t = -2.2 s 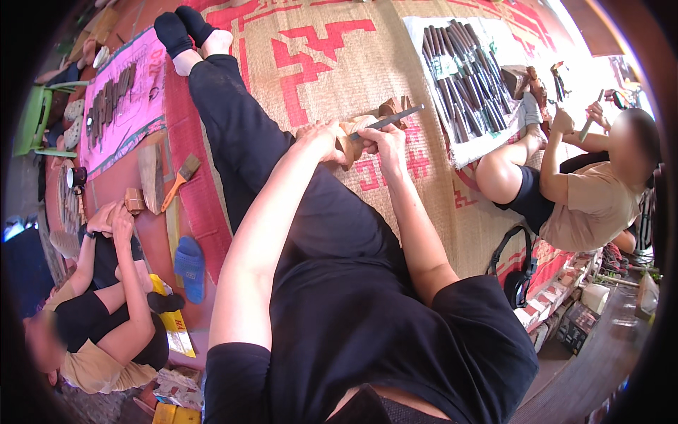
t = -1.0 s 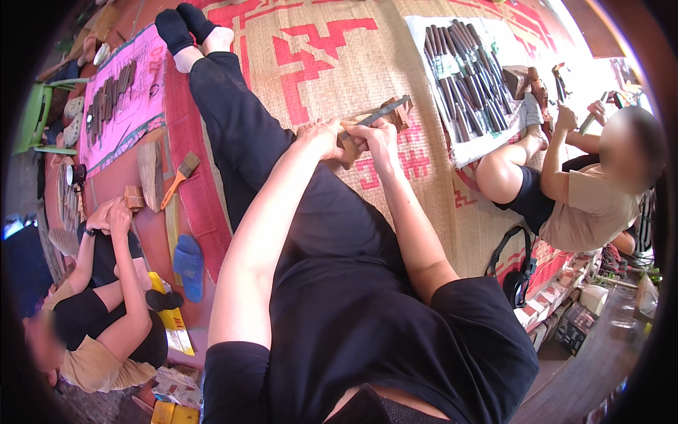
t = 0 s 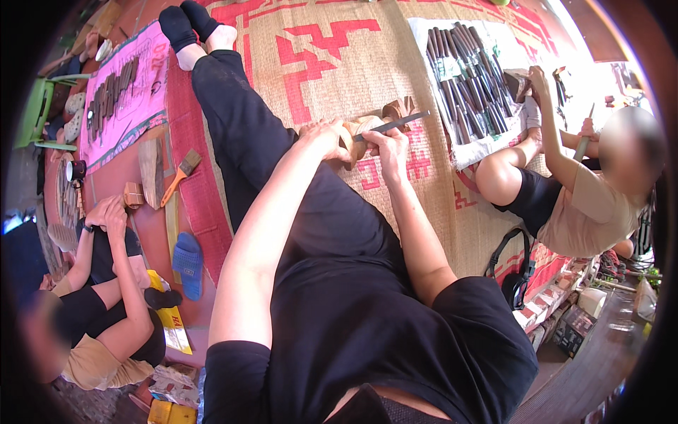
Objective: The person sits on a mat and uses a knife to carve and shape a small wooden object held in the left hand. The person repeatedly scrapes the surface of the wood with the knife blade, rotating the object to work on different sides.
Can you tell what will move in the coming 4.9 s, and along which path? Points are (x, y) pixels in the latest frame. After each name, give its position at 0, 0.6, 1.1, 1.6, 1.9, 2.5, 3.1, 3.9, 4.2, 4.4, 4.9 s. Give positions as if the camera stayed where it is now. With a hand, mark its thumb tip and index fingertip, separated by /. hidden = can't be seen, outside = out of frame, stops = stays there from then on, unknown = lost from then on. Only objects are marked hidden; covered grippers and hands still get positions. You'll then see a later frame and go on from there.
long steel carving knife: (391, 125) (391, 136) (392, 138) (399, 143) (394, 145) (393, 140) (396, 138) (381, 130) (391, 127) (383, 127) (391, 124)
left hand: (347, 163)/(339, 126) (347, 162)/(338, 127) (339, 162)/(337, 127) (333, 159)/(335, 121) (331, 159)/(334, 121) (332, 157)/(332, 123) (335, 157)/(333, 122) (340, 159)/(335, 122) stops
right hand: (368, 132)/(370, 134) (370, 141)/(371, 143) (370, 142)/(374, 145) (376, 145)/(380, 147) (370, 149)/(372, 149) (370, 143)/(372, 144) (372, 141)/(376, 142) (360, 136)/(365, 138) (366, 132)/(370, 135) stops

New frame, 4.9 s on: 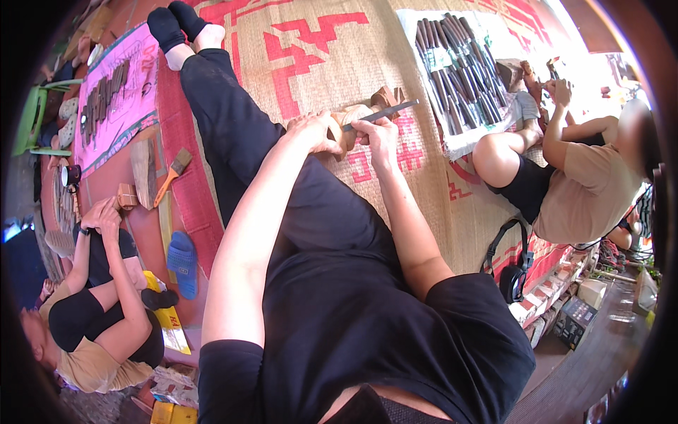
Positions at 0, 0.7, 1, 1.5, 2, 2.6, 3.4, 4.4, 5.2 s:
carved wooden figurine: (359, 118) (356, 117) (356, 118) (356, 119) (357, 118) (358, 119) (357, 103) (355, 110) (358, 115)
long steel carving knife: (380, 114) (378, 111) (378, 111) (373, 106) (387, 118) (385, 126) (381, 114) (394, 100) (377, 102)
left hand: (335, 153)/(326, 117) (336, 153)/(325, 118) (338, 155)/(327, 120) (336, 153)/(318, 118) (341, 153)/(318, 116) (346, 159)/(335, 116) (342, 125)/(313, 86) (322, 96)/(319, 103) (326, 106)/(325, 106)
right hand: (356, 121)/(359, 122) (354, 118)/(357, 119) (354, 117)/(358, 119) (349, 116)/(352, 118) (365, 124)/(368, 124) (367, 130)/(370, 127) (365, 116)/(367, 113) (373, 104)/(378, 101) (356, 110)/(362, 109)

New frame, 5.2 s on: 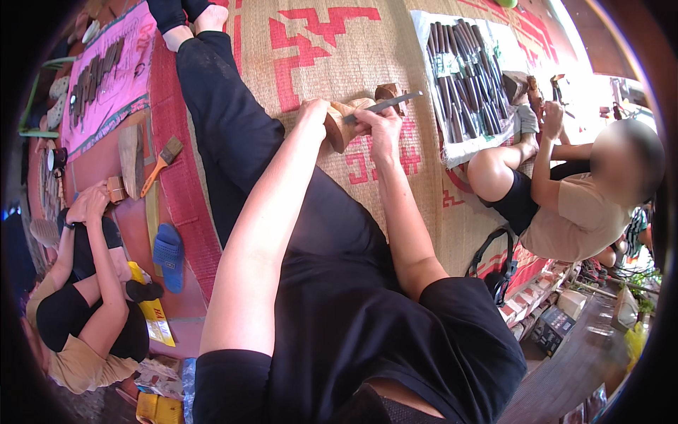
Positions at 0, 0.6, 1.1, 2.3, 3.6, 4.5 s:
left hand: (328, 102)/(327, 102) (317, 90)/(319, 98) (319, 89)/(319, 99) (322, 86)/(323, 98) (313, 82)/(312, 94) (311, 82)/(313, 93)

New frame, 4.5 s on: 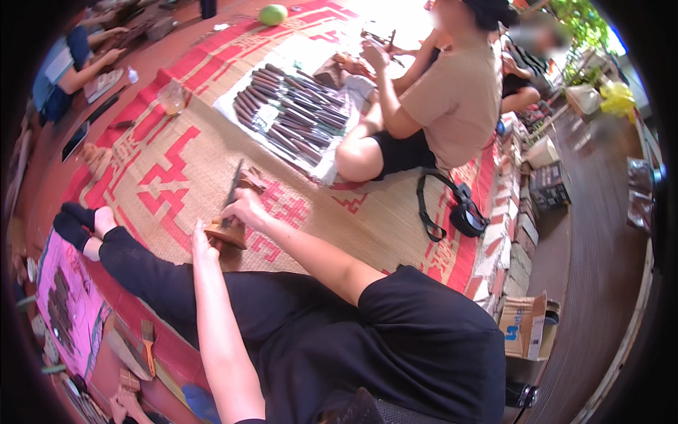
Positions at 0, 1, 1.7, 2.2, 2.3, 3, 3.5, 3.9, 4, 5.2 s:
long steel carving knife: (232, 192) (235, 190) (233, 190) (241, 185) (238, 185) (249, 183) (230, 189) (237, 184) (238, 184) (226, 182)
right hand: (225, 211)/(232, 206) (229, 209)/(235, 204) (228, 205)/(233, 200) (233, 201)/(239, 196) (231, 203)/(236, 199) (236, 200)/(240, 197) (224, 204)/(229, 199) (230, 202)/(234, 198) (230, 202)/(234, 196) (222, 202)/(226, 199)

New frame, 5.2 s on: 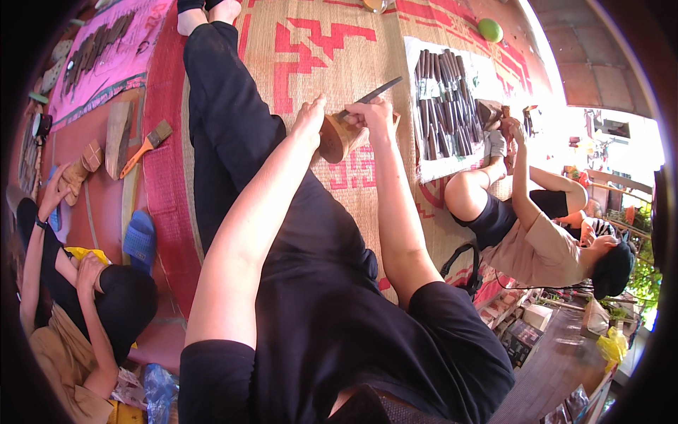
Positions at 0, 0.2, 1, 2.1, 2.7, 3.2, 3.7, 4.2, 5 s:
long steel carving knife: (369, 98) (367, 97) (363, 95) (349, 92) (357, 92) (351, 92) (364, 96) (410, 116) (395, 131)
left hand: (322, 92)/(315, 100) (323, 93)/(315, 101) (323, 93)/(316, 102) (316, 92)/(319, 103) (319, 93)/(319, 105) (324, 98)/(322, 105) (326, 98)/(323, 105) (342, 110)/(330, 103) (326, 110)/(321, 93)
right hand: (349, 106)/(354, 108) (348, 109)/(353, 110) (345, 107)/(353, 110) (338, 101)/(345, 105) (343, 102)/(349, 105) (340, 103)/(346, 105) (348, 107)/(356, 109) (389, 118)/(392, 120) (375, 130)/(380, 129)

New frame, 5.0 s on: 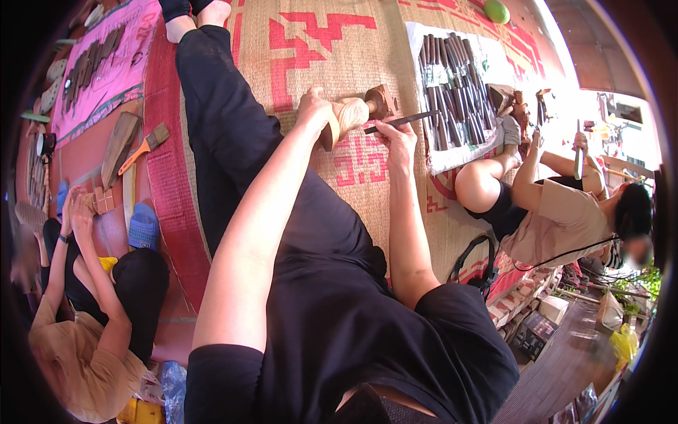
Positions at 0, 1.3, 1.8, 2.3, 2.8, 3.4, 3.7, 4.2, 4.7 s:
long steel carving knife: (400, 122) (374, 94) (369, 90) (366, 84) (367, 82) (373, 81) stops
left hand: (327, 104)/(321, 87) (328, 133)/(320, 114) (330, 135)/(318, 116) (336, 141)/(316, 110) stops
right hand: (380, 123)/(385, 121) (350, 107)/(350, 104) (346, 105)/(346, 102) (350, 102)/(349, 99) (350, 100)/(348, 98) (355, 97)/(352, 96) stops

